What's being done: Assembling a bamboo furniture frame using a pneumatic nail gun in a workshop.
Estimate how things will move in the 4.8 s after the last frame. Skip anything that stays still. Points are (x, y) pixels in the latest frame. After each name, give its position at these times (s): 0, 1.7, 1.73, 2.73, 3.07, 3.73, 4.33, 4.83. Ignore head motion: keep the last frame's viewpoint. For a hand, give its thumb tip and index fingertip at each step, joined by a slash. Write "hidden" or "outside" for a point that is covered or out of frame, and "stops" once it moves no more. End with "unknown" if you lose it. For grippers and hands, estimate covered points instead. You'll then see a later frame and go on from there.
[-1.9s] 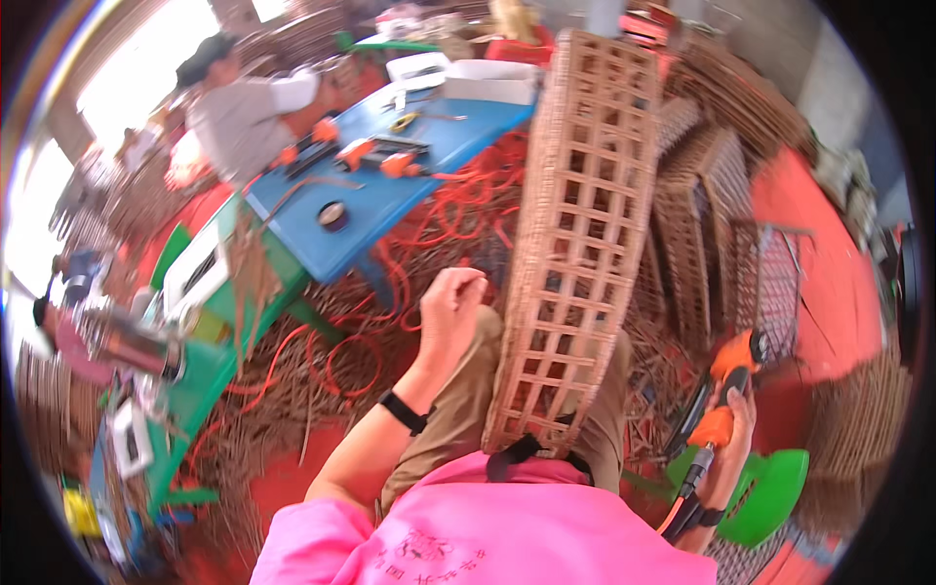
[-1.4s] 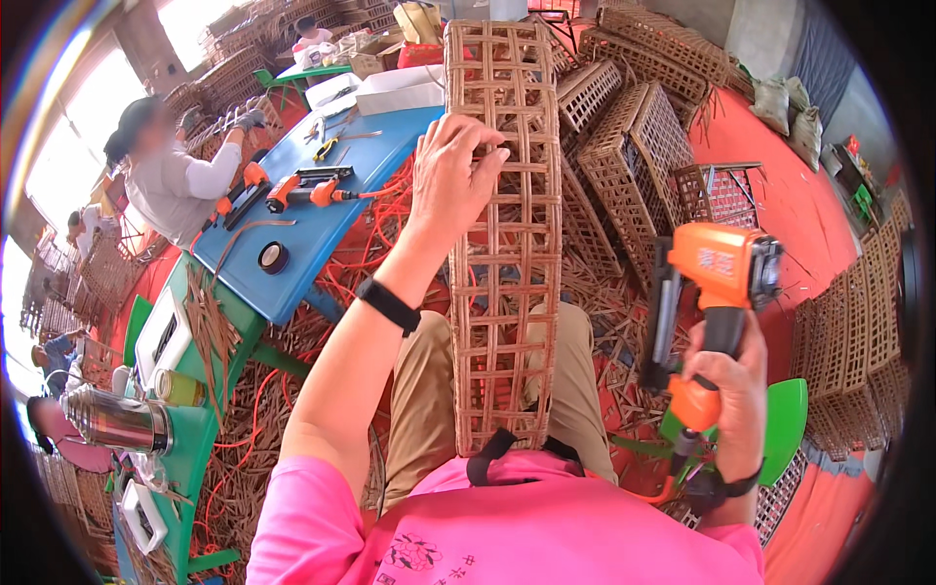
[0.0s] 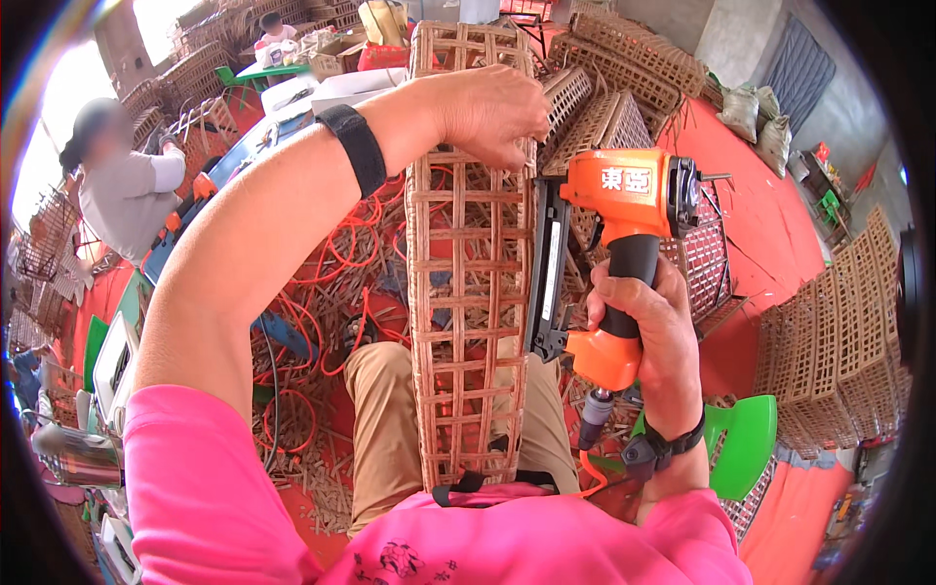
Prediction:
long woven lattice furniture frame: (469, 256) (500, 255) (501, 256) (514, 262) (497, 254) (459, 253) (460, 273) (463, 351)
orange pneumatic nail gun: (617, 234) (591, 208) (590, 210) (591, 204) (601, 218) (669, 286) (694, 318) (696, 432)
left hand: (507, 152)/(525, 131) (495, 18)/(489, 7) (496, 19)/(490, 7) (491, 7)/(460, 14) (481, 27)/(460, 17) (501, 149)/(524, 133) (511, 160)/(496, 142) (517, 297)/(519, 234)
right hand: (605, 283)/(606, 265) (579, 249)/(592, 249) (577, 248)/(591, 249) (565, 247)/(581, 244) (572, 266)/(591, 253) (639, 321)/(654, 301) (657, 364)/(673, 342) (666, 477)/(681, 447)

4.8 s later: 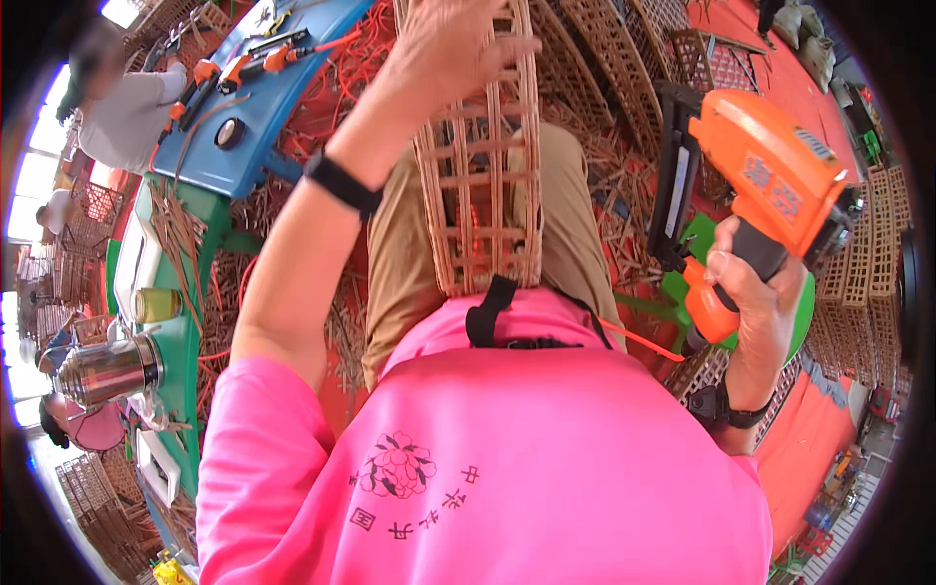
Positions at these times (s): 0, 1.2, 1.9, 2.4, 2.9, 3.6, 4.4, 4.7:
long woven lattice furniture frame: (477, 124) (506, 123) (484, 37) (488, 96) (504, 114) (503, 120) (507, 110) (507, 109)
orange pneumatic nail gun: (749, 197) (635, 270) (654, 262) (650, 263) (639, 258) (634, 260) (634, 251) (640, 249)
left hand: (526, 46)/outside (546, 171)/(535, 155) (558, 190)/(550, 160) (537, 183)/(537, 153) (548, 170)/(572, 138) (562, 160)/(565, 138) (546, 174)/(569, 154) (546, 178)/(565, 164)
right hand: (721, 252)/(733, 220) (609, 315)/(620, 315) (628, 302)/(642, 274) (619, 313)/(631, 306) (611, 307)/(623, 305) (608, 306)/(618, 303) (603, 304)/(616, 295) (608, 303)/(618, 289)

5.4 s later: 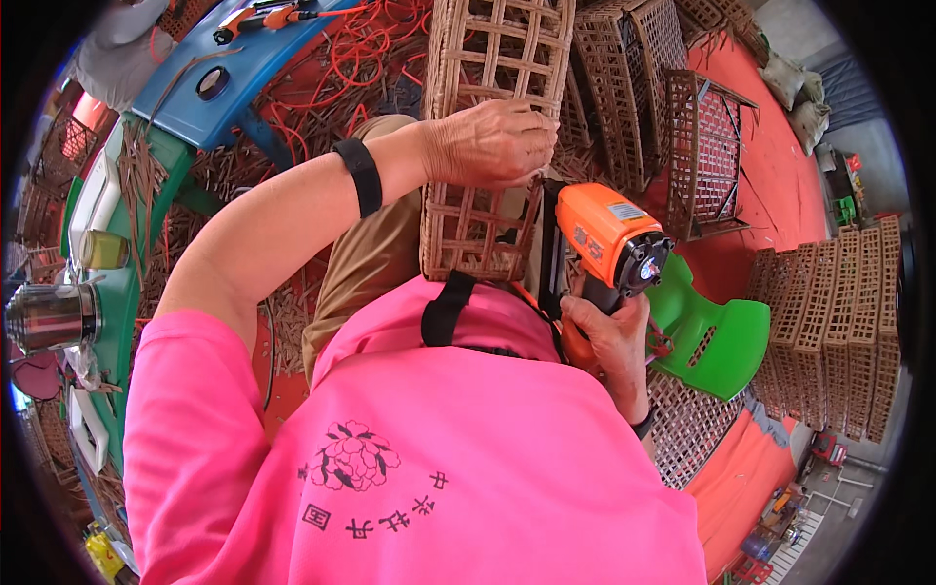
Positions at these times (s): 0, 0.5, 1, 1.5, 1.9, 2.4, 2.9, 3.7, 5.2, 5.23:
long woven lattice furniture frame: (497, 102) (498, 102) (494, 112) (495, 117) (495, 117) (501, 113) (517, 33) (500, 98) (504, 106) (505, 106)
orange pneumatic nail gun: (604, 249) (603, 251) (604, 244) (636, 234) (633, 258) (622, 264) (611, 267) (604, 255) (622, 170) (627, 162)
left hand: (530, 168)/(548, 154) (526, 170)/(547, 157) (513, 49)/(510, 15) (547, 137)/(556, 116) (525, 202)/(531, 184) (529, 180)/(534, 170) (543, 184)/(539, 174) (488, 147)/(434, 90) (472, 157)/(440, 111) (473, 156)/(440, 109)
right hand: (565, 298)/(579, 287) (565, 295)/(577, 284) (559, 277)/(572, 278) (594, 269)/(609, 257) (591, 301)/(605, 291) (579, 304)/(592, 302) (581, 309)/(605, 266) (568, 306)/(580, 297) (573, 231)/(586, 231) (579, 218)/(592, 218)

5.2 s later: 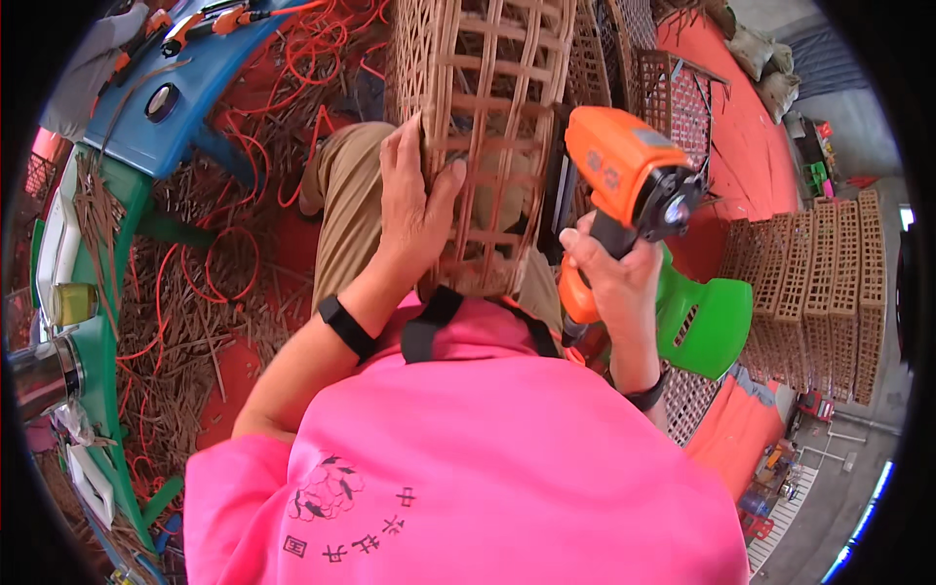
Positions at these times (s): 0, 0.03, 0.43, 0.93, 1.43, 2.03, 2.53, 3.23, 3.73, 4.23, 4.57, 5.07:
long woven lattice furniture frame: (490, 110) (491, 109) (487, 120) (485, 125) (486, 128) (485, 127) (482, 122) (489, 114) (499, 36) (463, 10) (469, 10) (460, 24)
orange pneumatic nail gun: (622, 183) (628, 175) (656, 250) (611, 262) (613, 263) (612, 259) (610, 251) (607, 258) (664, 298) (636, 208) hidden hidden
left hand: (456, 169)/(418, 117) (457, 167)/(418, 115) (503, 190)/(528, 137) (515, 182)/(533, 159) (520, 184)/(514, 176) (521, 184)/(514, 178) (516, 182)/(515, 174) (411, 198)/(405, 174) (549, 200)/(552, 154) (533, 195)/(530, 168) (546, 221)/(535, 180) (450, 184)/(413, 135)
right hand: (571, 248)/(583, 246) (578, 236)/(591, 234) (613, 297)/(626, 280) (574, 316)/(584, 303) (574, 316)/(586, 301) (573, 307)/(582, 288) (566, 298)/(576, 288) (572, 299)/(586, 292) (583, 268)/(587, 262) (607, 250)/(607, 229) (606, 260)/(608, 229) (563, 221)/(567, 192)

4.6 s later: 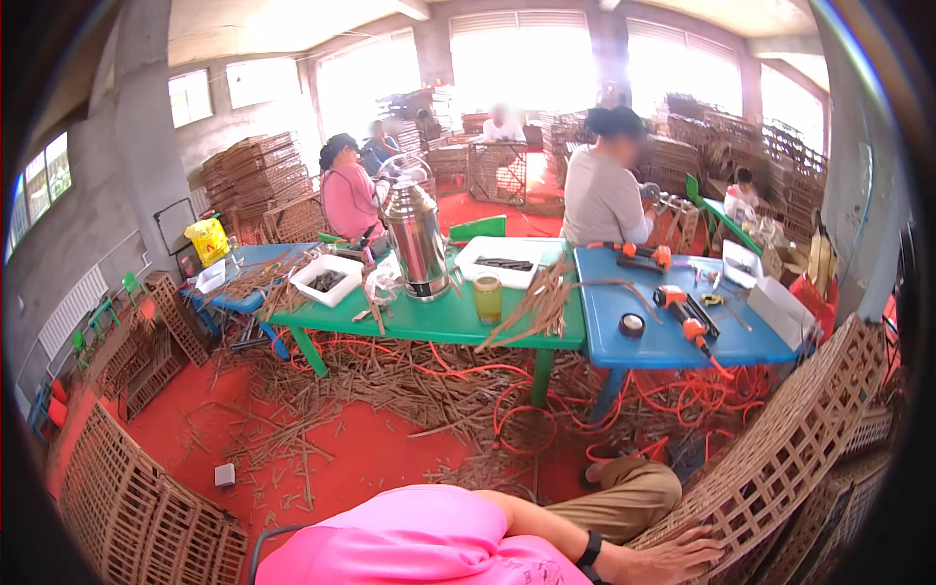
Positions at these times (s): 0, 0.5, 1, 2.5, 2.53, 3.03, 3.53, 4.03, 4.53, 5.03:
long woven lattice furniture frame: (775, 453) (765, 459) (764, 454) (757, 463) (757, 464) (741, 496) (737, 505) (751, 492) stops
orange pneumatic nail gun: hidden hidden hidden hidden hidden outside outside (691, 578) (697, 574) outside
left hand: outside/(702, 575) (673, 537)/(692, 497) (675, 535)/(688, 500) (678, 537)/(690, 502) (678, 539)/(690, 504) (658, 504)/(662, 496) (665, 542)/(665, 515) (675, 530)/(674, 511) (677, 533)/(680, 503) (693, 523)/(697, 495)

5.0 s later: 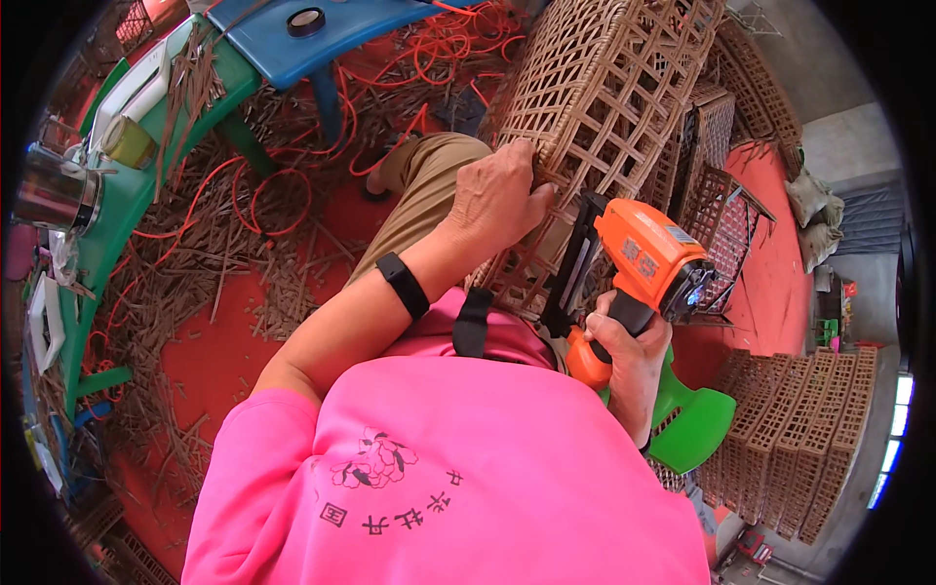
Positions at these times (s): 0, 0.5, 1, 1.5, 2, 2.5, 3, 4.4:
orange pneumatic nail gun: (641, 271) (644, 276) (640, 277) (617, 257) (614, 252) (611, 253) (617, 249) (612, 244)
left hand: (546, 188)/(527, 155) (542, 184)/(522, 148) (559, 160)/(533, 128) (558, 156)/(540, 136) (546, 181)/(534, 145) (544, 203)/(518, 182) (546, 201)/(523, 186) (542, 205)/(528, 190)
right hand: (595, 317)/(612, 289) (599, 319)/(614, 298) (595, 325)/(608, 305) (577, 312)/(589, 295) (574, 303)/(588, 287) (574, 304)/(588, 285) (578, 302)/(592, 283) (571, 291)/(586, 275)

